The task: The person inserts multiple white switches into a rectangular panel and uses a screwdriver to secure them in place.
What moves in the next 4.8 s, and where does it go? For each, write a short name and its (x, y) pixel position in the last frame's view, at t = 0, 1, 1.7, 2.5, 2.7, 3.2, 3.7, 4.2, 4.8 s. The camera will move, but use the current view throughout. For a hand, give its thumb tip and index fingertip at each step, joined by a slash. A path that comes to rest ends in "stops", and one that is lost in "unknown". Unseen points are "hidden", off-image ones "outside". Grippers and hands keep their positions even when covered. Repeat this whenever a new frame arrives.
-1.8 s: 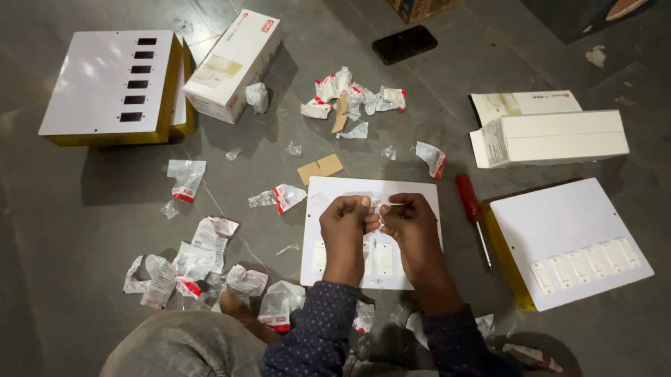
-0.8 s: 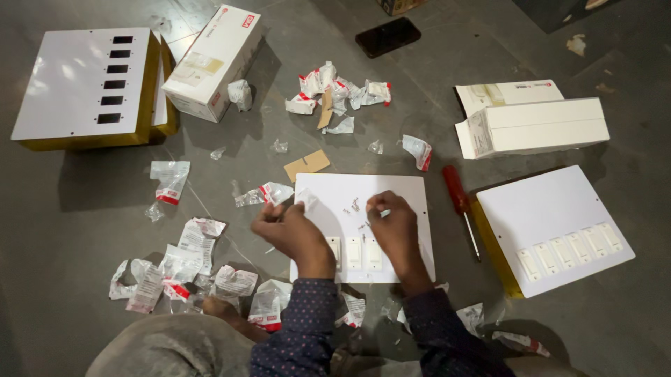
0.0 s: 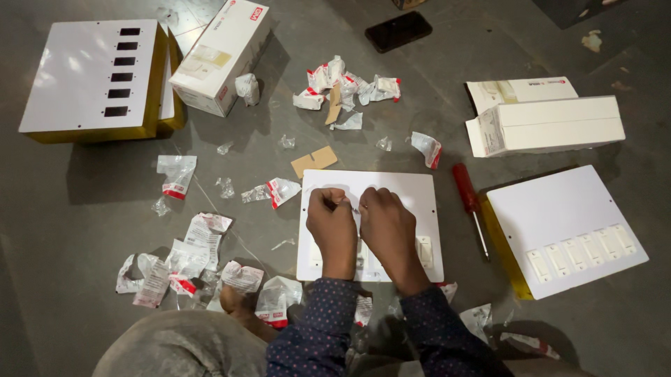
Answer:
small metal screw: hidden (377, 202) (376, 192) (366, 192) (367, 193) (368, 193) (369, 198) (363, 196) (359, 192)
left hand: (344, 200)/(340, 197) (368, 200)/(369, 200) (376, 196)/(373, 194) (366, 199)/(362, 193) (364, 199)/(360, 193) (362, 198)/(357, 193) (366, 203)/(362, 197) (357, 198)/(352, 195) (359, 197)/(353, 193)
right hand: (363, 207)/(367, 205) (375, 207)/(381, 190) (376, 195)/(383, 181) (392, 212)/(371, 189) (397, 211)/(380, 182) (398, 213)/(377, 180) (391, 209)/(378, 191) (391, 212)/(378, 199) (387, 219)/(364, 188)

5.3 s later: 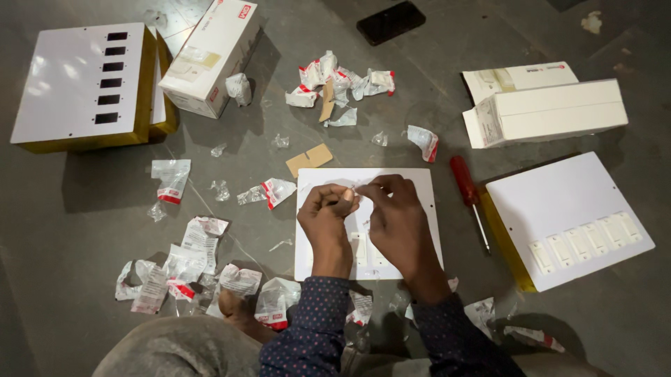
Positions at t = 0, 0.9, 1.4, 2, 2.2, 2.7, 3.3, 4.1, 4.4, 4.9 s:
small metal screw: (353, 190) (360, 194) (380, 232) (403, 333) outside outside outside (430, 252) (427, 258) (431, 263)
left hand: (350, 192)/(344, 189) (355, 198)/(352, 197) (365, 235)/(375, 232) outside unknown
right hand: (379, 211)/(359, 186) (374, 208)/(366, 191) (384, 238)/(384, 230) (409, 343)/(410, 331) outside outside (495, 344)/(493, 320) (438, 262)/(440, 253) (431, 270)/(434, 260) (439, 272)/(440, 261)

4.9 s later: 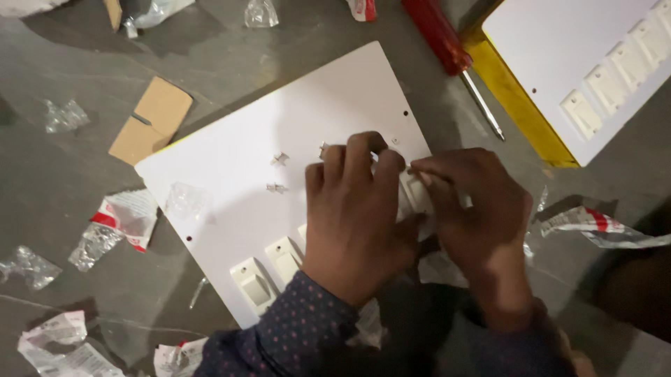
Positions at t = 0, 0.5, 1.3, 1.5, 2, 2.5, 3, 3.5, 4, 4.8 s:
small metal screw: hidden hidden (469, 199) (471, 203) (454, 195) (431, 204) (432, 208) hidden hidden hidden
left hand: (415, 222)/(402, 169) (431, 228)/(403, 169) (432, 216)/(427, 158) (426, 228)/(427, 160) (424, 221)/(416, 162) (427, 218)/(413, 163) (424, 221)/(408, 170) (430, 221)/(412, 158) (410, 223)/(409, 159) (325, 192)/(327, 182)
right hand: (427, 179)/(423, 163) (422, 177)/(419, 159) (488, 212)/(500, 201) (475, 203)/(485, 193) (463, 204)/(467, 195) (458, 212)/(445, 201) (437, 217)/(443, 210) (434, 201)/(460, 192) (429, 196)/(461, 182) (382, 162)/(395, 154)

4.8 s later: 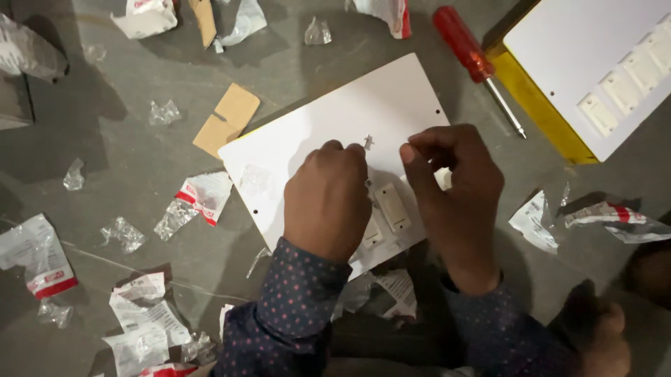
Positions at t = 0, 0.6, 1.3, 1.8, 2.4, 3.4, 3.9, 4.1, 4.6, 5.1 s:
small metal screw: hidden (418, 169) (430, 170) (432, 179) (435, 177) (417, 151) (412, 158) (414, 161) (421, 173) (422, 167)
left hand: (355, 180)/(356, 171) (406, 169)/(412, 161) (416, 176)/(422, 169) (415, 181)/(424, 172) (431, 186)/(434, 174) (401, 158)/(406, 148) (392, 163)/(397, 154) (392, 164)/(395, 157) (412, 175)/(397, 171) (407, 166)/(392, 164)
right hand: (407, 152)/(419, 144) (425, 177)/(429, 167) (438, 170)/(449, 159) (439, 169)/(456, 145) (444, 169)/(461, 144) (426, 172)/(421, 145) (426, 178)/(431, 158) (420, 179)/(428, 153) (429, 174)/(427, 178) (430, 182)/(436, 160)

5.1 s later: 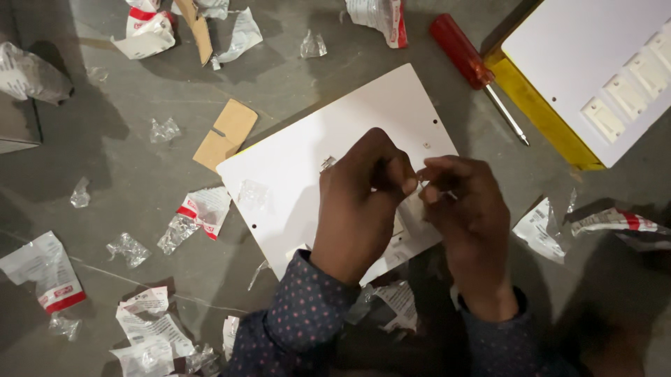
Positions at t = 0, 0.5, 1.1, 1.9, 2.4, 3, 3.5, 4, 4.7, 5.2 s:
small metal screw: (418, 180) (415, 177) (420, 182) (435, 197) (443, 213) (424, 223) hidden hidden (423, 223) (426, 224)
left hand: (403, 180)/(387, 178) (400, 178)/(377, 177) (409, 185)/(383, 180) (412, 197)/(417, 185) (397, 222)/(405, 183) (397, 224)/(399, 197) (401, 222)/(402, 193) (413, 226)/(404, 195) (362, 167)/(364, 151) (364, 171)/(368, 154)
right hand: (427, 194)/(433, 172) (431, 196)/(429, 174) (424, 188)/(429, 178) (444, 204)/(444, 189) (468, 228)/(468, 215) (446, 241)/(440, 217) (448, 232)/(447, 220) (446, 229)/(439, 216) (433, 231)/(435, 221) (431, 230)/(439, 223)

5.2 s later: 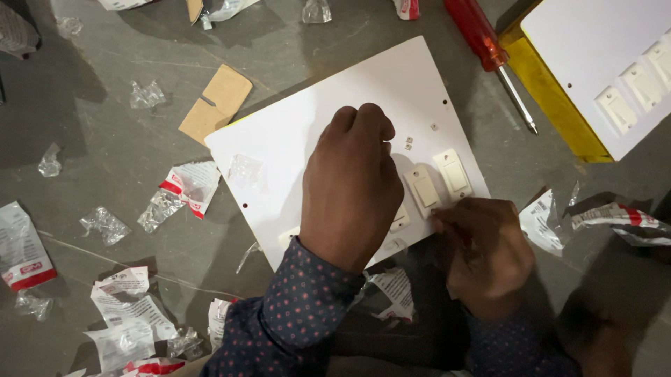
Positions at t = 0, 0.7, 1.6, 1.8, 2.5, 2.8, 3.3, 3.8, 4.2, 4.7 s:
red-handled screwdriver: (496, 61) (496, 61) (496, 61) (496, 61) (500, 76) (622, 169) (554, 200) (543, 222) (541, 212) (520, 137)
left hand: (377, 152)/(384, 134) (379, 152)/(384, 138) (338, 120)/(342, 110) (343, 124)/(350, 114) (418, 192)/(413, 153) (433, 196)/(453, 177) (429, 220)/(451, 210) (440, 222)/(448, 212) (408, 191)/(438, 173) (349, 131)/(346, 117)
right hand: (439, 218)/(449, 211) (430, 217)/(436, 221) (422, 216)/(430, 224) (421, 217)/(427, 221) (493, 92)/(509, 78) (562, 182)/(560, 186) (497, 202)/(499, 198) (493, 217)/(501, 207) (492, 213)/(497, 206) (512, 160)/(523, 163)

